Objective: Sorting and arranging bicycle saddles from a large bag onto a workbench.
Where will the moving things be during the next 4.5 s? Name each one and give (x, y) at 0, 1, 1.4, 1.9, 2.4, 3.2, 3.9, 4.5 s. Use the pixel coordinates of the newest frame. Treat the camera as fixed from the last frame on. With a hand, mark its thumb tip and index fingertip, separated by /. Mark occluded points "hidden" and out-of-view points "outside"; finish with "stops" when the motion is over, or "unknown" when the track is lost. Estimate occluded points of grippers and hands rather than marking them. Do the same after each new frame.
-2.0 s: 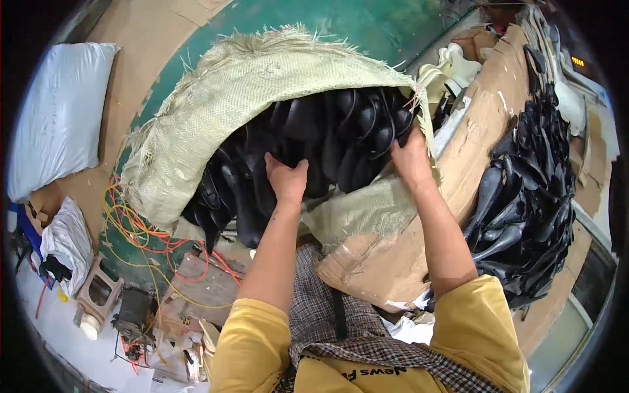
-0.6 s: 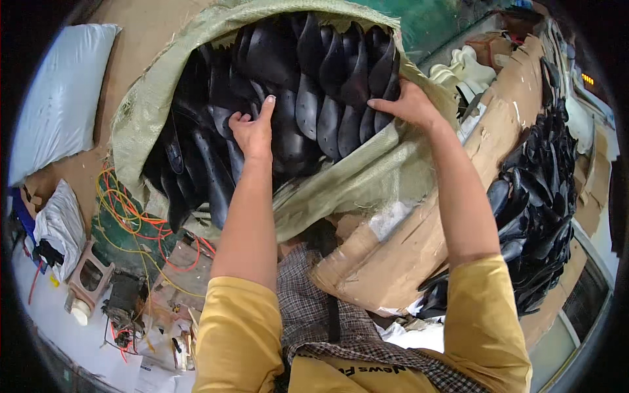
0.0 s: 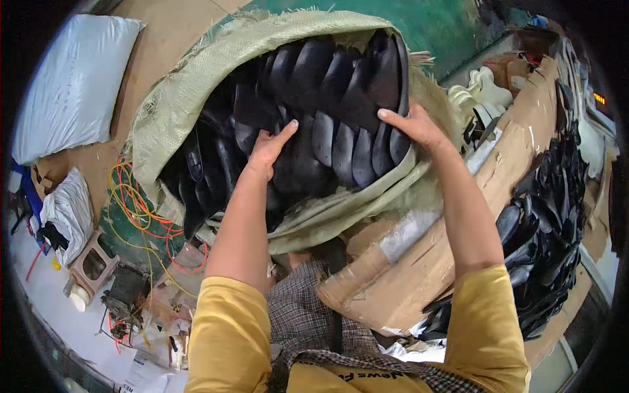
stack of black saddles: (334, 108) (309, 165) (222, 241) (313, 342) (428, 381) (416, 380) (403, 369) (410, 381)
single black saddle: hidden hidden hidden hidden hidden (433, 385) (433, 385) outside
left hand: (299, 125)/(268, 134) (268, 175)/(281, 173) (177, 259)/(203, 249) (214, 342)/(220, 317) (446, 375)/(452, 366) (450, 365)/(441, 363) (437, 362)/(434, 353) (461, 392)/(463, 391)
right hand: (382, 112)/(390, 95) (384, 158)/(372, 149) (309, 237)/(296, 190) (366, 357)/(357, 315) outside/(404, 387) (410, 376)/(404, 389) unknown

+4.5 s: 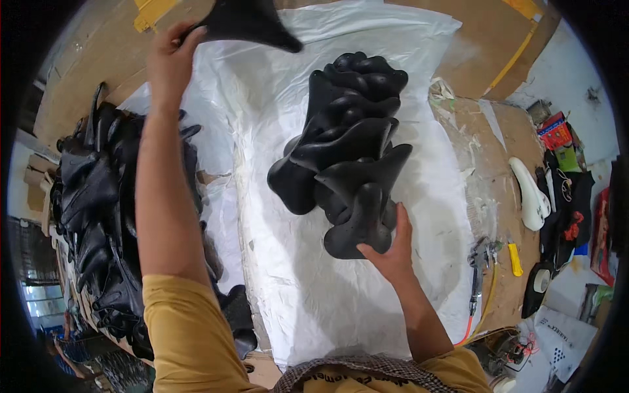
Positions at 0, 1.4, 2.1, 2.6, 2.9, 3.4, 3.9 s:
stack of black saddles: (344, 152) (343, 169) stops
single black saddle: (246, 20) (251, 103) stops
left hand: (202, 31)/(198, 26) outside outside outside outside outside outside
right hand: (361, 248)/(402, 205) outside outside outside/(298, 392) outside outside outside

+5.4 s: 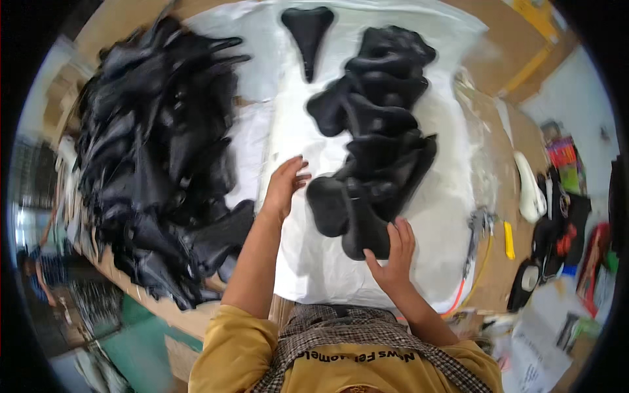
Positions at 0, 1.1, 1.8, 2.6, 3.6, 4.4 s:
few black saddle shells: hidden (250, 390) (257, 389) outside (507, 342) (446, 86)
left hand: (297, 163)/(301, 158) outside/(290, 391) (269, 384)/(274, 380) (289, 391)/(286, 386) (423, 330)/(421, 320) (450, 232)/(435, 214)
right hand: (366, 253)/(388, 226) (271, 379)/(268, 372) (260, 380)/(251, 373) (265, 384)/(261, 377) (445, 311)/(453, 308) (437, 105)/(449, 83)

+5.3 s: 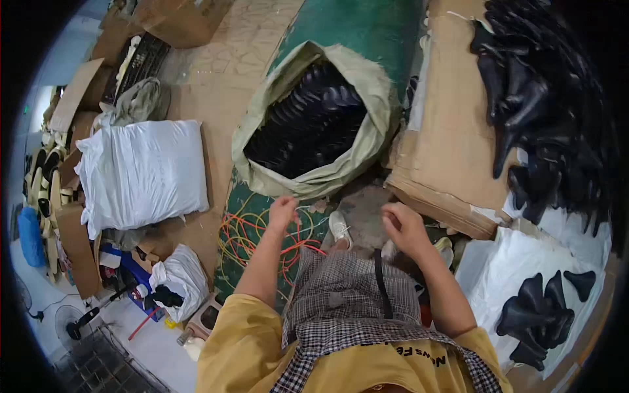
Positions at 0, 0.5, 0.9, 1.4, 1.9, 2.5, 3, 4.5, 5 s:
long stack of black saddles: (285, 138) (285, 138) (285, 138) (285, 138) (267, 153) (297, 165) (280, 153) (286, 157) (285, 154)
left hand: (295, 201)/(295, 200) (258, 169)/(250, 169) (257, 191)/(243, 188) (260, 157)/(254, 162) (257, 165)/(254, 166) (290, 184)/(278, 177) (269, 165)/(261, 163) (281, 172)/(275, 169) (279, 171)/(272, 163)
right hand: (387, 221)/(386, 210) (316, 156)/(315, 150) (281, 131)/(282, 120) (282, 129)/(284, 111) (290, 126)/(293, 119) (331, 144)/(316, 134) (312, 139)/(313, 124) (321, 131)/(323, 124) (312, 132)/(328, 130)

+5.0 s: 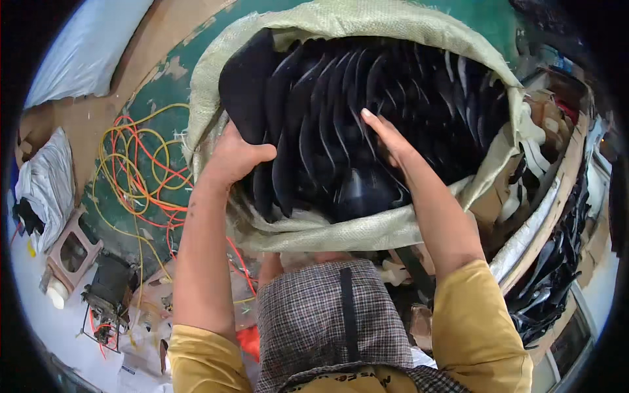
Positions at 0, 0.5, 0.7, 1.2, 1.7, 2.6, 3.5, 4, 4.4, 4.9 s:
long stack of black saddles: (305, 123) (304, 158) (336, 151) hidden outside outside outside outside stops
single black saddle: hidden hidden hidden hidden hidden hidden outside outside (406, 388) hidden
left hand: (271, 150)/(259, 112) (265, 217)/(260, 180) (271, 239)/(273, 193) unknown
right hand: (364, 115)/(369, 117) (378, 162)/(372, 142) (407, 173)/(395, 140) (559, 355)/(572, 297) outside outside outside outside outside (397, 388)/(408, 381)

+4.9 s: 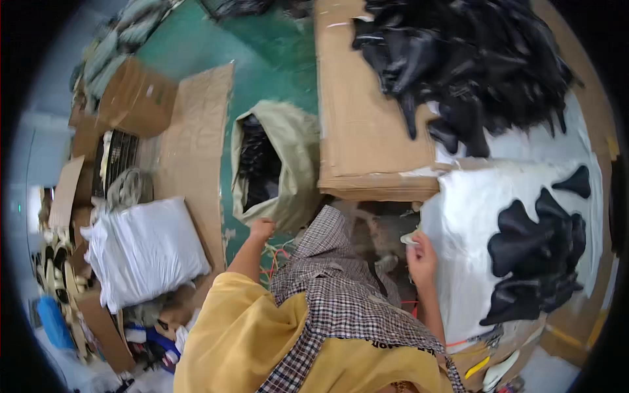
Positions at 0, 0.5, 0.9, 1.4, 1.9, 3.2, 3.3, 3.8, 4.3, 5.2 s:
large green woven sack: (275, 165) (275, 165) (273, 163) (274, 165) (296, 179) (252, 177) (247, 181) (235, 185) (284, 178) (284, 178)
left hand: (272, 226)/(275, 226) (255, 235)/(254, 233) (240, 204)/(231, 205) (243, 210)/(247, 213) (281, 267)/(281, 268) (223, 203)/(225, 198) (220, 205)/(222, 200) (207, 219)/(201, 217) (269, 188)/(265, 195) (282, 179)/(275, 185)
right hand: (410, 247)/(417, 233) (276, 191)/(271, 184) (263, 128)/(254, 112) (282, 108)/(283, 108) (339, 119)/(339, 120) (240, 136)/(224, 130) (256, 170)/(248, 170) (281, 192)/(276, 192) (282, 192)/(277, 190) (296, 135)/(313, 125)

